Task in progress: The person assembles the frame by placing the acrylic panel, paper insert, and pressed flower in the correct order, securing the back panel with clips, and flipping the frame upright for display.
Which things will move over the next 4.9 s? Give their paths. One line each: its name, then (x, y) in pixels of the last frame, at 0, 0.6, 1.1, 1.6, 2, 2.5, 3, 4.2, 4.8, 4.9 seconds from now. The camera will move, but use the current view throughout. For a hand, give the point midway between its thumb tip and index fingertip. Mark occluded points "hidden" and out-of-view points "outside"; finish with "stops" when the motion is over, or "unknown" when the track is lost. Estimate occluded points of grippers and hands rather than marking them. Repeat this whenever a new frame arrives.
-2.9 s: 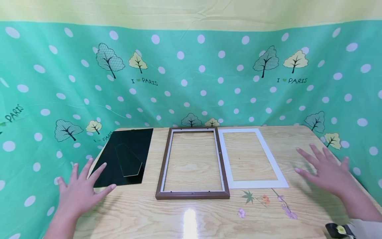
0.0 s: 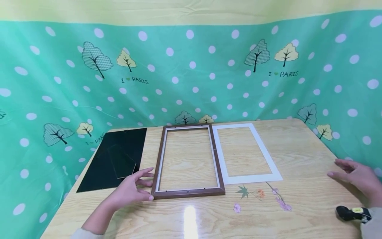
clear acrylic panel: (290, 144) (290, 144) (291, 144) (293, 143) (296, 140) (302, 129) (293, 124) (256, 120) (228, 126) (222, 127)
right hand: (334, 166) (332, 166) (328, 165) (333, 156) (347, 148) (363, 142) (348, 143) (303, 138) (277, 140) (272, 141)

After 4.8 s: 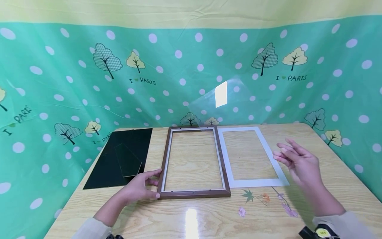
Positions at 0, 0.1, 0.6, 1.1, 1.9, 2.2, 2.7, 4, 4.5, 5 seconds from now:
clear acrylic panel: (235, 129) (229, 130) (213, 139) (207, 149) (201, 156) (199, 157) (197, 158) stops
right hand: (285, 143) (279, 144) (257, 150) (248, 159) (241, 159) (236, 164) (231, 168) (228, 163) stops

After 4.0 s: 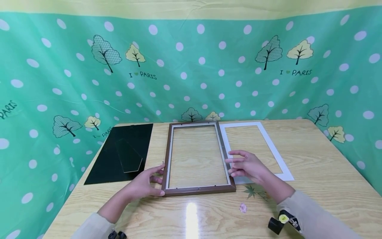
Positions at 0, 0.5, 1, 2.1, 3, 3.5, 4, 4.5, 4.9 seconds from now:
right hand: (229, 159) (230, 159) (228, 158) (225, 161) (227, 161) (225, 161) (223, 165) stops

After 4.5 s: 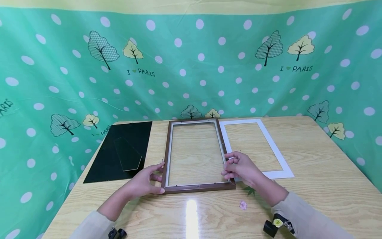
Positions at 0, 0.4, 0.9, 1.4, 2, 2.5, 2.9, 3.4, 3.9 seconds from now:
right hand: (223, 163) (223, 165) (223, 165) (224, 170) (253, 159) (281, 157) (288, 159) (283, 161) (282, 161)

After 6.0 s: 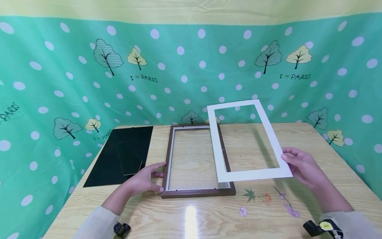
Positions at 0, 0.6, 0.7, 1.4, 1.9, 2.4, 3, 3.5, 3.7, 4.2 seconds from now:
white paper mat insert: hidden (230, 143) (227, 144) (205, 152) (198, 154) stops

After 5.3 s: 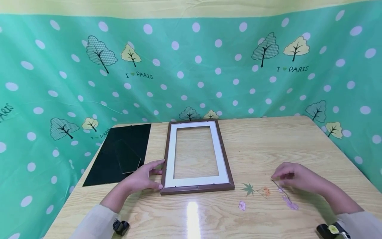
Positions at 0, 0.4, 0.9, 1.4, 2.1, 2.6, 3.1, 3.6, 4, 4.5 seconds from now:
pink pressed flower sprig: (286, 197) (280, 196) (272, 192) (265, 182) (255, 165) (245, 152) (230, 146) (215, 138) (203, 130) (198, 132)
right hand: (275, 182) (275, 184) (279, 182) (279, 182) (271, 170) (259, 158) (245, 151) (228, 142) (215, 135) (206, 136)

